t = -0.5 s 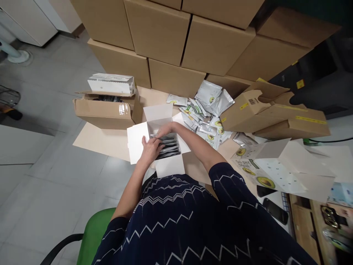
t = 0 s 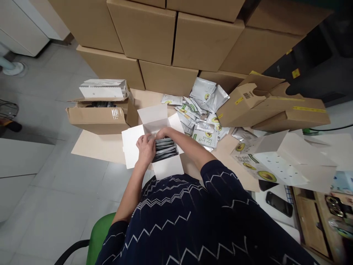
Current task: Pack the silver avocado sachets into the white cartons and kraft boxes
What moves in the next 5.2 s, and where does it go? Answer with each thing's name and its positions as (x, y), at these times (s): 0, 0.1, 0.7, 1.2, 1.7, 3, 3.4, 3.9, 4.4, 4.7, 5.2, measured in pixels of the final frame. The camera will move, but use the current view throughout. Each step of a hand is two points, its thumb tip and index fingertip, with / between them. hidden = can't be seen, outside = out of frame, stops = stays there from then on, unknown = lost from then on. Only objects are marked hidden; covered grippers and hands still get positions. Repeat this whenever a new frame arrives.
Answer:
silver avocado sachet: hidden hidden hidden (199, 133) (202, 133) (162, 138) (164, 138) (164, 138) (164, 138) hidden hidden
silver avocado sachet: hidden hidden hidden hidden hidden (205, 135) (202, 133) (203, 134) (176, 114) (153, 128) (155, 133)
right hand: (154, 140)/(156, 140) (150, 136)/(152, 134) (163, 119)/(162, 124) (196, 127)/(195, 120) (204, 119)/(201, 114) (159, 135)/(152, 127) (190, 131)/(197, 122) (203, 136)/(202, 129) (189, 115)/(185, 113) (161, 125)/(156, 124) (160, 135)/(156, 135)

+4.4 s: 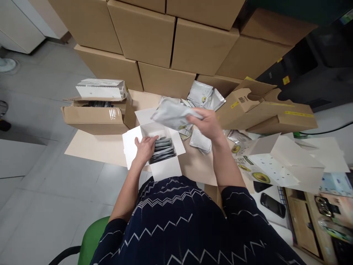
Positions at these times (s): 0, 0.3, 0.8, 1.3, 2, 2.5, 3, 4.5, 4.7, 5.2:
silver avocado sachet: (174, 115) (151, 129) (153, 134) (158, 138) (161, 138) (161, 138) (161, 138) hidden hidden hidden
silver avocado sachet: hidden hidden hidden (202, 138) (202, 138) (202, 141) (200, 117) (155, 133) (160, 134) (160, 134)
right hand: (187, 117)/(184, 114) (159, 126)/(154, 125) (158, 136)/(154, 136) (159, 138)/(155, 139) (188, 138)/(201, 132) (196, 145)/(197, 140) (211, 122)/(206, 121) (156, 132)/(148, 131) (186, 113)/(182, 111) (191, 149)/(193, 143)

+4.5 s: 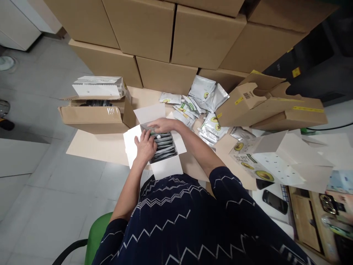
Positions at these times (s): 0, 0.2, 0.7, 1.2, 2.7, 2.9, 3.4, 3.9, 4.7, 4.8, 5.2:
silver avocado sachet: (203, 148) (203, 148) (203, 148) (202, 135) (152, 128) (157, 129) (157, 129) (157, 129) hidden hidden hidden
silver avocado sachet: hidden hidden hidden hidden hidden hidden hidden (196, 115) (149, 126) stops
right hand: (156, 132)/(147, 130) (186, 111)/(183, 109) (193, 147)/(195, 141) (209, 136)/(206, 131) (150, 126)/(147, 125) (181, 103)/(178, 108) (192, 126)/(191, 126) (210, 116)/(207, 117) (151, 119)/(149, 121) (151, 114)/(150, 116) (146, 130)/(144, 129)

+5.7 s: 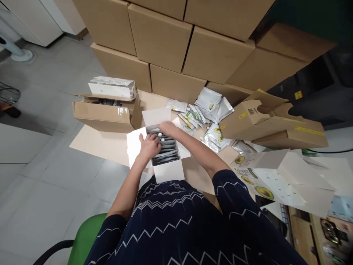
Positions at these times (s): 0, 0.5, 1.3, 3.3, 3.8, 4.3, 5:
left hand: (158, 143)/(160, 142) (157, 148)/(159, 144) (143, 160)/(143, 156) (143, 158)/(141, 153) (150, 157)/(156, 152) (155, 158)/(153, 150) (151, 150)/(142, 135)
right hand: (162, 129)/(160, 130) (159, 129)/(159, 128) (185, 129)/(185, 124) (181, 147)/(176, 140) (187, 146)/(179, 143) (183, 147)/(181, 141) (180, 146)/(184, 131)

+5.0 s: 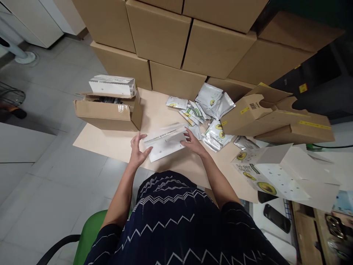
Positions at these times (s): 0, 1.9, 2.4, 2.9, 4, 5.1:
white carton: (165, 144) hidden (108, 135) stops
open kraft box with yellow tape: (253, 115) (253, 115) (259, 115) (253, 116) (166, 145) (164, 146)
right hand: (181, 142)/(184, 128) (167, 138)/(167, 136) (247, 103)/(259, 98) (269, 104)/(274, 103) (180, 179)/(176, 179) (182, 176)/(178, 150)

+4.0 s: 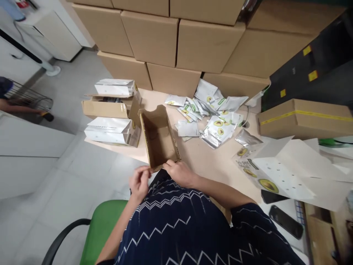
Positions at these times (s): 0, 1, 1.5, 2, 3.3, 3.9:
open kraft box with yellow tape: (159, 138) (159, 140) (166, 145) (167, 146) (167, 143) (166, 143)
silver avocado sachet: (188, 129) (188, 129) (191, 127) hidden (171, 162) (172, 160)
left hand: (147, 169)/(149, 165) (166, 166)/(166, 166) (172, 172)/(172, 172) (173, 173)/(172, 174) (175, 172)/(171, 170) (174, 171)/(169, 172)
right hand: (169, 169)/(166, 169) (173, 167)/(171, 143) (186, 131)/(188, 124) unknown

